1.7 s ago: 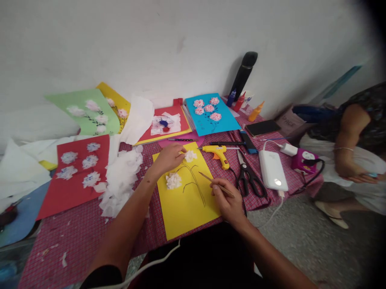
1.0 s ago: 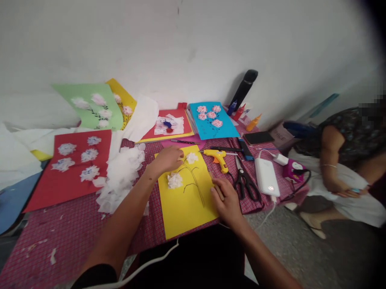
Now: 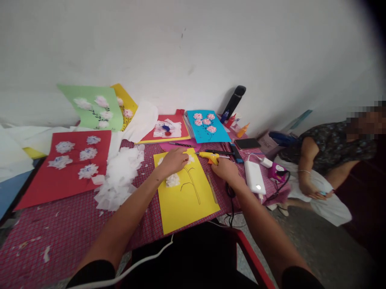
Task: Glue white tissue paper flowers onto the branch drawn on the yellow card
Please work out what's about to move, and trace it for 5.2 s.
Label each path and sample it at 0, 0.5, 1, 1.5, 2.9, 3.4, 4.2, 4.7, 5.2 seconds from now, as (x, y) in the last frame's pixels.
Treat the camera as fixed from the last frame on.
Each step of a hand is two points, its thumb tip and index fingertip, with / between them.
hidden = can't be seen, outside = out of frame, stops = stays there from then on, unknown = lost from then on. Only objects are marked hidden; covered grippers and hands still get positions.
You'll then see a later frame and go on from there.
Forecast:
yellow hot glue gun: (212, 157) (223, 158) (208, 167) (210, 164) (205, 163) (205, 162) (204, 160) (220, 158) (219, 160)
left hand: (186, 161)/(186, 163) (188, 158)/(188, 160) (187, 158)/(188, 160) (188, 164)/(192, 154) (185, 159)/(190, 155) (185, 160)/(190, 156) (186, 160)/(190, 156) (185, 160)/(190, 156) (167, 156)/(168, 156)
right hand: (213, 164)/(216, 164) (220, 169)/(222, 170) (206, 175)/(207, 178) (209, 174)/(212, 179) (204, 170)/(208, 177) (203, 170)/(207, 177) (203, 168)/(206, 173) (215, 163)/(218, 167) (218, 160)/(216, 166)

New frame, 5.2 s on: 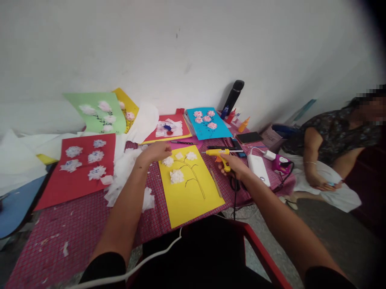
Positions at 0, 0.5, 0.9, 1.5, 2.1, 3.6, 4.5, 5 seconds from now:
yellow hot glue gun: (221, 155) (221, 152) (217, 152) (213, 152) stops
thin wooden stick tool: (216, 183) (216, 183) (216, 183) (216, 183) (217, 176) (219, 152) (212, 160) (211, 158)
small white tissue paper piece: (180, 157) (180, 156) (180, 149) (183, 149) (189, 152) (194, 152) (194, 155) (192, 155)
left hand: (170, 154)/(171, 154) (177, 156)/(177, 158) (179, 150)/(179, 151) (182, 150)/(182, 146) (189, 153)/(188, 151) (194, 151)/(191, 148) (191, 156)/(196, 154) (189, 159)/(195, 153)
right hand: (220, 155)/(219, 161) (220, 161)/(221, 163) (217, 159)/(219, 163) (213, 168)/(218, 170) (214, 175)/(215, 174) (218, 153)/(215, 152) (209, 163)/(207, 162) (206, 161)/(204, 161)

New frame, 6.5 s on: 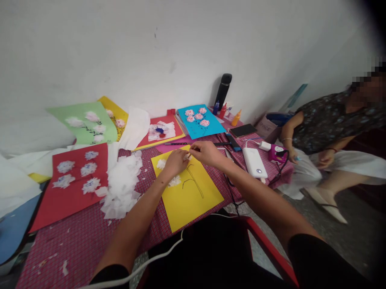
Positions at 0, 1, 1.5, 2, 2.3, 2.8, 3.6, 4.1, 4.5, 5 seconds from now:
thin wooden stick tool: (191, 152) (208, 175) (208, 174) (205, 175) (205, 175) (204, 175) (201, 179) (205, 180) stops
small white tissue paper piece: hidden hidden hidden hidden hidden (142, 201) (142, 191) (175, 154) (173, 155) (171, 160)
left hand: (187, 160)/(188, 156) (170, 153)/(174, 146) (173, 159)/(176, 151) (160, 158)/(163, 158) (144, 168)/(146, 168) (138, 206)/(138, 208) (148, 191)/(146, 195) (178, 154)/(175, 155) (176, 155)/(172, 157) (173, 159)/(171, 161)
right hand: (191, 151)/(191, 153) (214, 181)/(210, 180) (211, 178)/(208, 178) (208, 184)/(204, 180) (207, 184)/(204, 182) (207, 184)/(205, 183) (209, 182)/(205, 181) (209, 158)/(212, 157) (213, 156)/(213, 156) (207, 174)/(211, 173)

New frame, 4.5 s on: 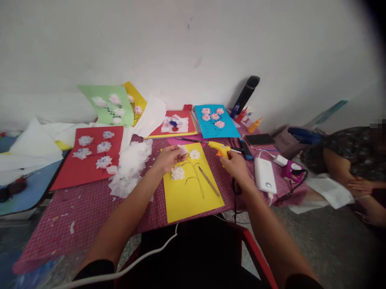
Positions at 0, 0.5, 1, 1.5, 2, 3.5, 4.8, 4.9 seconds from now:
yellow hot glue gun: (221, 149) (217, 154) (217, 154) (217, 154) (217, 154) (217, 154) (208, 162) (206, 162)
thin wooden stick tool: (209, 181) (209, 181) (214, 174) (211, 171) (202, 160) (206, 178) (203, 181) (203, 181)
right hand: (222, 158)/(222, 159) (212, 175)/(217, 175) (217, 177)/(219, 178) (213, 175)/(208, 170) (203, 161)/(200, 159) (209, 183)/(201, 177) (206, 169)/(206, 169) (205, 169)/(203, 168)

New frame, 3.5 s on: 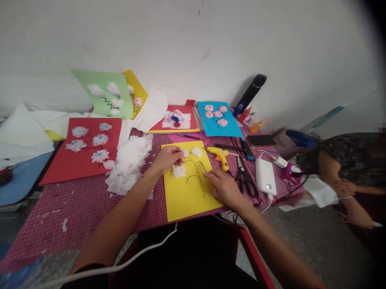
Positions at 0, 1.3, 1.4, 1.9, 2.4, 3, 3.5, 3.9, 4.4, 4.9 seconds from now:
yellow hot glue gun: (220, 153) (213, 161) (211, 160) (207, 159) (207, 158) (202, 149) (228, 152) (218, 148) (218, 151) (218, 151)
thin wooden stick tool: (208, 177) (205, 180) (205, 180) (205, 180) (205, 180) (205, 180) (205, 180) (205, 180) (205, 180) (204, 166)
right hand: (211, 182)/(203, 176) (209, 168)/(208, 168) (207, 167)/(205, 166) (203, 165)/(205, 170) (203, 165)/(203, 164) (203, 158)/(205, 162) (221, 157)/(224, 160) (212, 148)/(214, 154) (207, 175)/(211, 175) (207, 171)/(203, 165)

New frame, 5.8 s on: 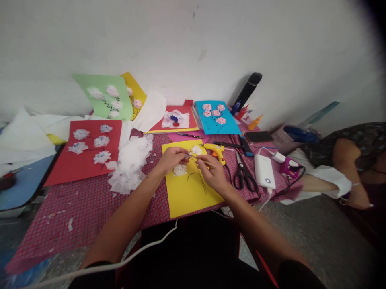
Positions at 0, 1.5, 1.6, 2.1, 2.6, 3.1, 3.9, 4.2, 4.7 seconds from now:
thin wooden stick tool: (201, 160) hidden hidden hidden hidden (205, 145) (214, 170) stops
small white tissue paper piece: (189, 154) hidden hidden hidden hidden (196, 150) stops
right hand: (199, 161)/(195, 158) (197, 148)/(195, 150) (197, 148)/(195, 151) (198, 150)/(196, 151) (195, 151)/(193, 152) (203, 147)/(200, 149) (218, 176)/(213, 174) (215, 178)/(208, 174) (213, 179)/(208, 175)

